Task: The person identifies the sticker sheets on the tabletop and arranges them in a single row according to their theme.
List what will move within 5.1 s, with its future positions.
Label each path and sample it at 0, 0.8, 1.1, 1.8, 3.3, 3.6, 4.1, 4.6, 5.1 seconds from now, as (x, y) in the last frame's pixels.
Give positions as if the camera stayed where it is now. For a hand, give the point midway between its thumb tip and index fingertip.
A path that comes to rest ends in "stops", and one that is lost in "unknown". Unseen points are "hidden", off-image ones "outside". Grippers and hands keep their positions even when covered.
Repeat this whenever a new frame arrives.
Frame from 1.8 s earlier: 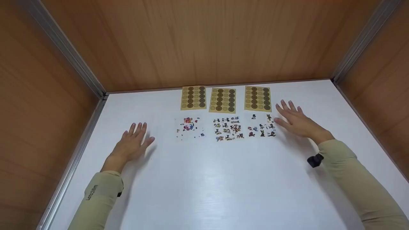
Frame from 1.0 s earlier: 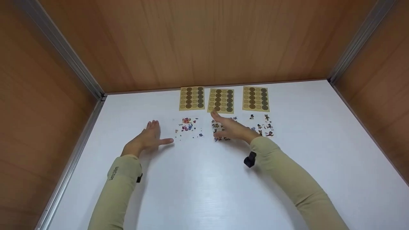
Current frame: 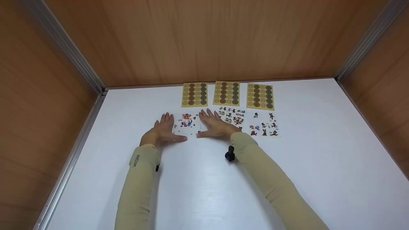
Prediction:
clear sticker sheet with red and blue figures: (187, 125) (187, 123) (188, 123) (187, 122) (183, 124) (180, 126) (165, 133) (147, 139) (141, 146)
left hand: (176, 127) (177, 127) (176, 128) (177, 131) (170, 130) (166, 132) (150, 136) (131, 141) (124, 145)
right hand: (195, 124) (195, 124) (196, 123) (192, 127) (190, 123) (189, 124) (175, 129) (158, 132) (150, 141)

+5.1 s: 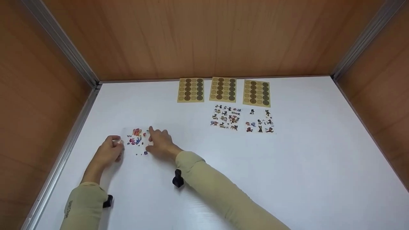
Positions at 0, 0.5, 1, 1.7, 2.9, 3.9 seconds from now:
left hand: (119, 140) (117, 139) (117, 139) (118, 139) (124, 133) (212, 119)
right hand: (145, 137) (144, 138) (144, 139) (144, 138) (153, 137) (235, 121)

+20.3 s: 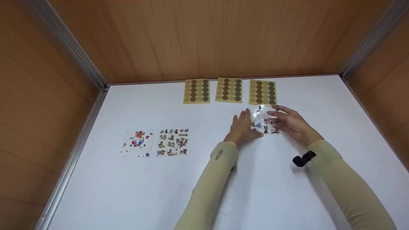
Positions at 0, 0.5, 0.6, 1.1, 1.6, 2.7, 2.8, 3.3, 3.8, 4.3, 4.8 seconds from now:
clear sticker sheet with sparse cartoon characters: (265, 119) (264, 119) (264, 119) (258, 118) (244, 120) (215, 140) (214, 140) (212, 144) (210, 143) stops
left hand: (252, 122) (254, 125) (254, 126) (251, 127) (232, 122) (202, 137) (200, 137) (198, 145) (203, 151) stops
right hand: (270, 111) (267, 110) (267, 110) (261, 108) (254, 110) (227, 139) (225, 141) (220, 147) (217, 146) (217, 145) unknown

